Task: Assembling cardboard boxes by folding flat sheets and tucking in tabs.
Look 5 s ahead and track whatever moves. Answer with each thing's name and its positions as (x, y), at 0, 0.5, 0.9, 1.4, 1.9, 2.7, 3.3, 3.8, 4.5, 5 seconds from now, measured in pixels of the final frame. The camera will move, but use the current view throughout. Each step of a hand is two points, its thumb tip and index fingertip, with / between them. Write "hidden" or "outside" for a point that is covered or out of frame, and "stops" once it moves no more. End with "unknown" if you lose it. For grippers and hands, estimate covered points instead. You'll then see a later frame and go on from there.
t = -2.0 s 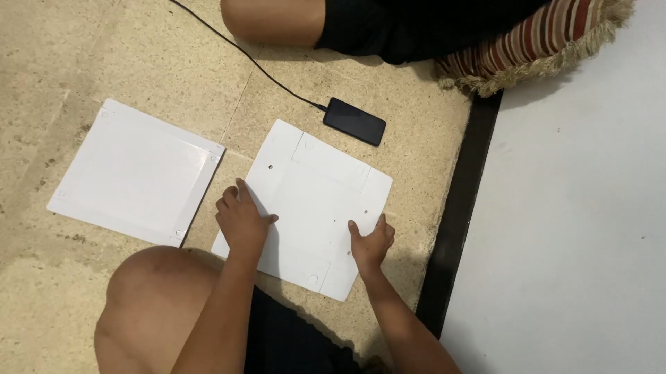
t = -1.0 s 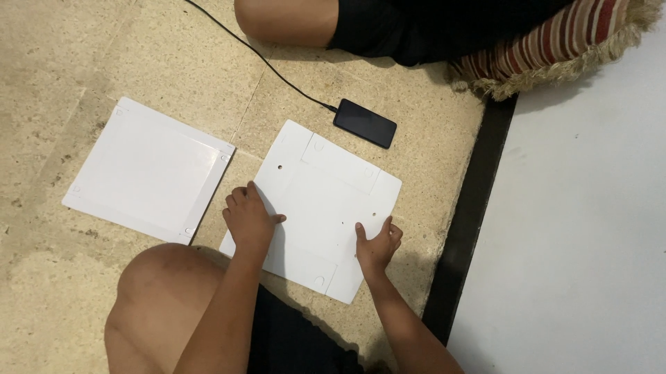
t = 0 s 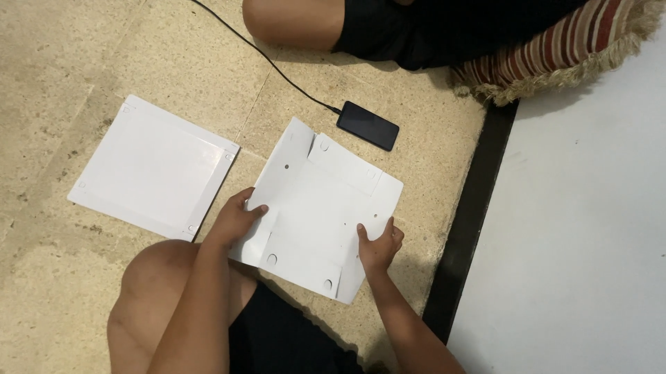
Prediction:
white and gray die-cut cardboard sheet: (316, 211) (316, 210) (309, 224) (150, 327) outside outside outside outside outside outside
left hand: (259, 209)/(261, 196) (256, 209)/(256, 197) (250, 220)/(244, 212) outside/(27, 371) outside outside outside outside outside outside
right hand: (360, 227)/(391, 221) (366, 223)/(392, 214) (376, 224)/(381, 221) (273, 259)/(288, 239) outside outside outside outside outside outside

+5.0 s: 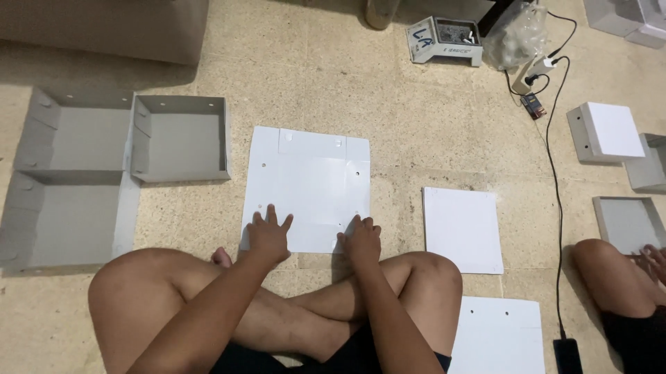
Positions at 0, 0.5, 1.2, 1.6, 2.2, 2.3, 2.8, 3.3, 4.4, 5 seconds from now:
white and gray die-cut cardboard sheet: (308, 191) (308, 188) (310, 187) (311, 188) (312, 186) (312, 187) (368, 177) (378, 164) (322, 198) (324, 197)
left hand: (292, 249)/(289, 216) (291, 239)/(289, 213) (293, 238)/(291, 211) (294, 238)/(292, 211) (292, 234)/(289, 209) (293, 233)/(289, 209) (293, 224)/(295, 207) (293, 214)/(288, 197) (268, 223)/(250, 207) (300, 236)/(287, 199)
right hand: (338, 235)/(357, 219) (341, 230)/(363, 214) (356, 218)/(376, 210) (367, 214)/(368, 215) (361, 217)/(366, 213) (363, 215)/(367, 211) (414, 205)/(419, 198) (355, 201)/(363, 184) (364, 227)/(377, 204) (355, 228)/(369, 206)

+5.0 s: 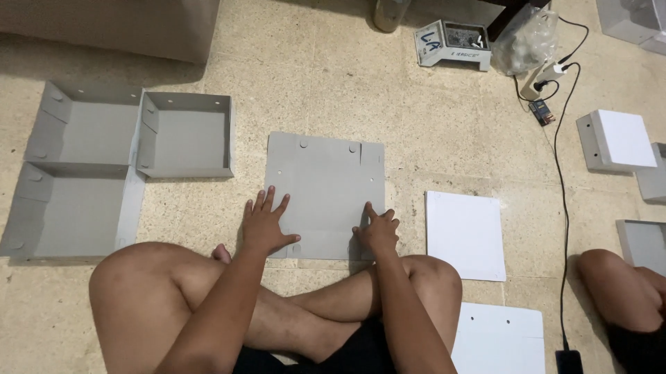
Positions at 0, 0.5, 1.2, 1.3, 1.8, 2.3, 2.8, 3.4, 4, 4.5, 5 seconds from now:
white and gray die-cut cardboard sheet: (325, 196) (324, 195) (325, 195) (325, 195) (325, 195) (324, 195) (317, 198) (311, 197) stops
right hand: (355, 228)/(370, 206) (354, 227)/(370, 206) (356, 228)/(371, 206) (355, 228)/(372, 205) (355, 229)/(386, 200) (353, 218)/(375, 196) (355, 229)/(347, 213) (349, 231)/(349, 213) (355, 247)/(356, 240) (353, 248)/(358, 237) (356, 245)/(358, 225)

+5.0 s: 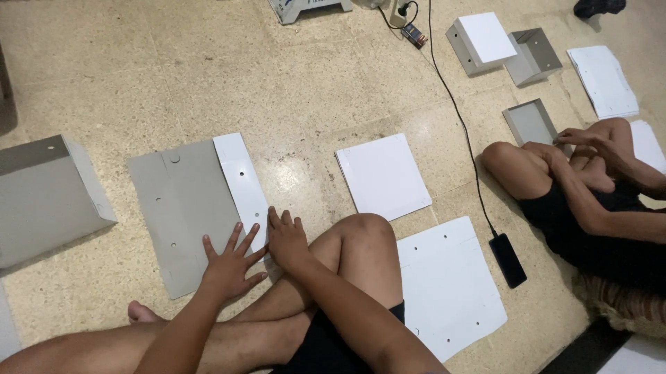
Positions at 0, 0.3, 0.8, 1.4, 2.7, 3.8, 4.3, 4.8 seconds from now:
right hand: (274, 239)/(271, 218) (271, 234)/(267, 213) (263, 217)/(261, 194) (252, 182)/(248, 163) (274, 248)/(269, 222) (266, 245)/(254, 221) stops

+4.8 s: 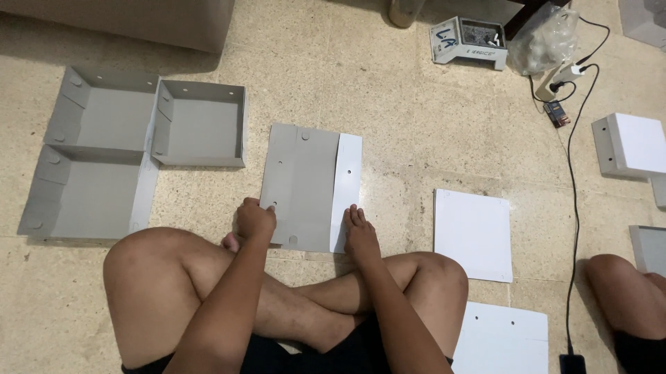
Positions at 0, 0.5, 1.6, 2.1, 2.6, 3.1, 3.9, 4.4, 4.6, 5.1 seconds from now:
left hand: (269, 207)/(255, 206) (266, 204)/(259, 208) (333, 247)/(310, 221) unknown

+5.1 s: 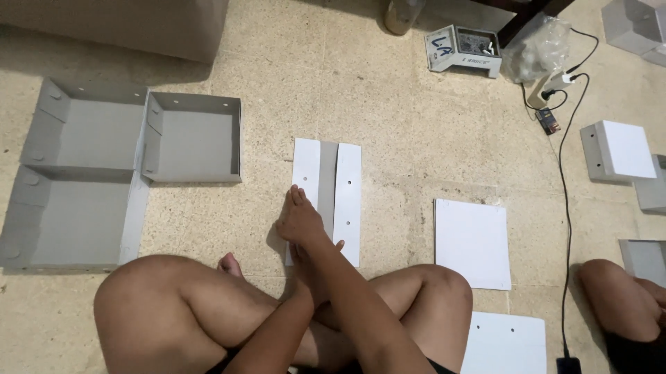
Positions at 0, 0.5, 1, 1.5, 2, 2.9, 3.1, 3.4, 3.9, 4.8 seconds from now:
left hand: (343, 268)/(331, 237) (333, 293)/(327, 277) (289, 244)/(290, 237) (296, 238)/(301, 207) (298, 204)/(297, 166) (304, 239)/(302, 204) (308, 246)/(305, 212) (322, 249)/(309, 214) (326, 239)/(306, 211) (306, 226)/(294, 206)
right hand: (281, 221)/(292, 193) (284, 258)/(290, 228) (303, 258)/(296, 236) (297, 260)/(297, 239) (297, 255)/(293, 225) (302, 279)/(298, 256) (337, 248)/(330, 229) (346, 244)/(347, 219) (334, 239)/(347, 220) (369, 232)/(379, 214)

